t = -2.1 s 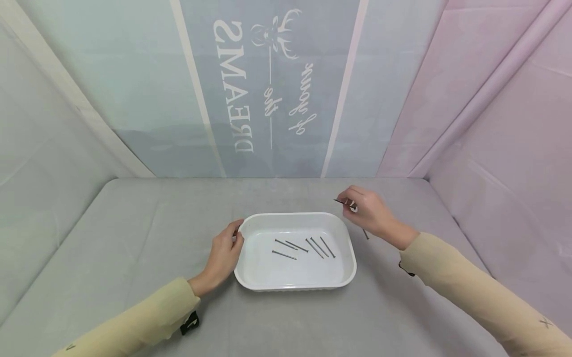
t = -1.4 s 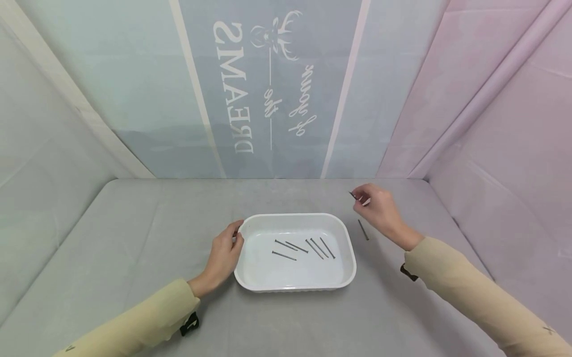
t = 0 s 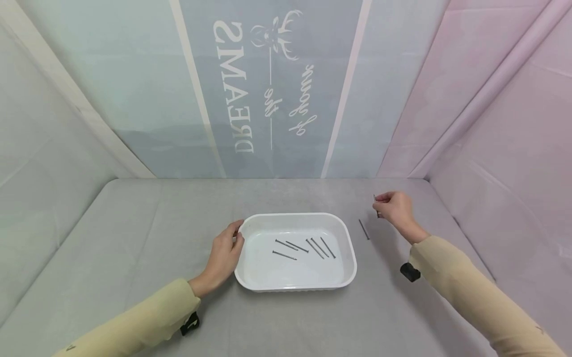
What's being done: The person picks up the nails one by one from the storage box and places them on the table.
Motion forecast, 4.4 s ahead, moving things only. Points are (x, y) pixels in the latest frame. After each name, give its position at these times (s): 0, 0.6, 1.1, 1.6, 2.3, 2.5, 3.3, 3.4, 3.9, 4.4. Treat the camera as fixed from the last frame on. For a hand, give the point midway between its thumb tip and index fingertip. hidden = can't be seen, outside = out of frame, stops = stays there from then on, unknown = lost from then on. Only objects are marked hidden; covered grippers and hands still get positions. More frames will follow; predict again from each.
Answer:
dark metal nail: (376, 206) (375, 211) (375, 215) (375, 219) (372, 225) stops
right hand: (382, 204) (382, 210) (383, 214) (382, 219) (381, 224) (381, 222) (369, 213) (368, 213) (362, 214) (354, 217)

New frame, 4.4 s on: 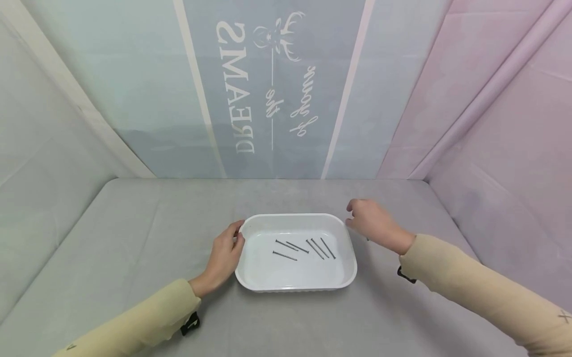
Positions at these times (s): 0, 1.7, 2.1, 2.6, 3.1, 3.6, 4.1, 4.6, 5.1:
right hand: (356, 216) (323, 225) (316, 228) (305, 232) (299, 238) (293, 247) (288, 252) (288, 255) (286, 250)

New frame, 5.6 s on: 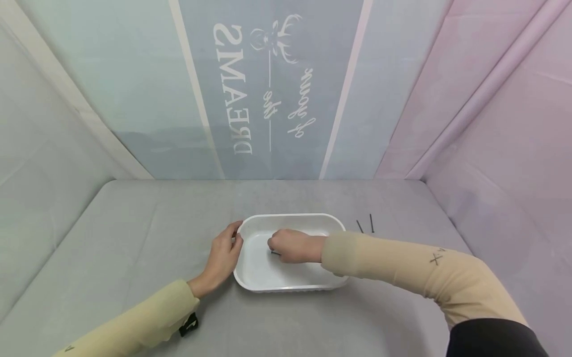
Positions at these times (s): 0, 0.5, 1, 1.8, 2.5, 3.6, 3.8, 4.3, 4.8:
dark metal nail: (277, 254) (274, 255) (275, 257) (277, 251) (282, 244) (295, 237) (299, 236) (303, 238) (312, 231)
right hand: (283, 256) (280, 258) (284, 258) (287, 252) (288, 247) (301, 240) (304, 239) (307, 241) (315, 233)

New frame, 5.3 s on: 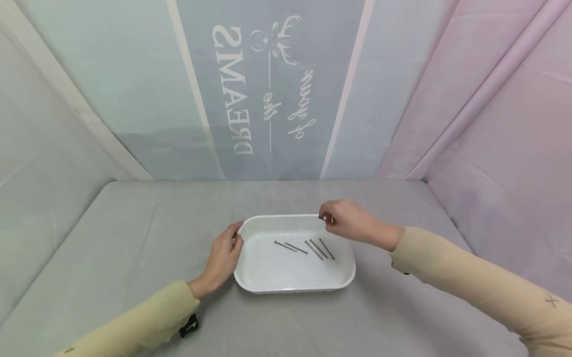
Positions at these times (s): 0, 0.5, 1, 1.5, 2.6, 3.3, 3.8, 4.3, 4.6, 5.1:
dark metal nail: (326, 219) (335, 215) (343, 217) (352, 222) (377, 226) (381, 241) (381, 247) (380, 253) stops
right hand: (329, 223) (338, 215) (347, 215) (359, 219) (383, 219) (389, 235) (390, 243) (390, 252) (388, 254) (389, 249)

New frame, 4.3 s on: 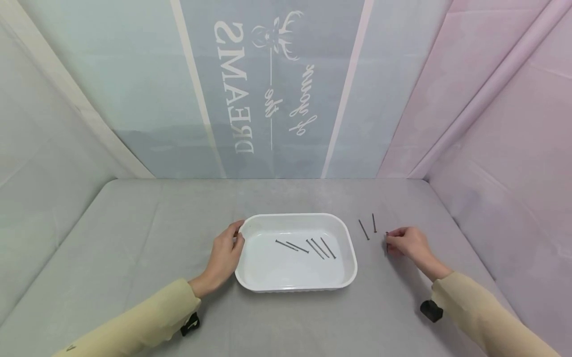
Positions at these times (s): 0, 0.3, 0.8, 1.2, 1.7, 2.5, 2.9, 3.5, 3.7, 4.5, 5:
right hand: (395, 242) (393, 245) (394, 240) (387, 227) (378, 215) (358, 213) (346, 215) (330, 218) (325, 219) (307, 225) (297, 232)

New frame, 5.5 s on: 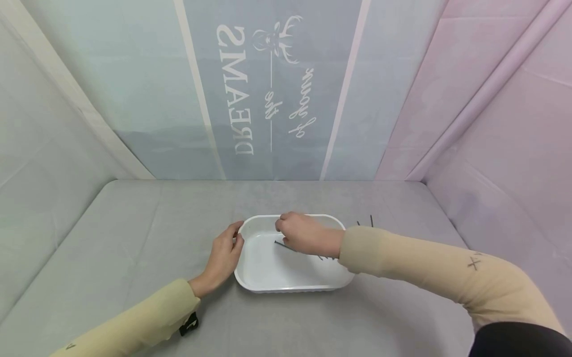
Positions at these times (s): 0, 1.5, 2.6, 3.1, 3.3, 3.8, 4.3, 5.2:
dark metal nail: (284, 246) (284, 246) hidden (278, 243) (278, 242) (280, 240) (283, 238) (304, 226)
right hand: (287, 237) (284, 244) (283, 243) (285, 247) (286, 248) (288, 244) (290, 242) (306, 233)

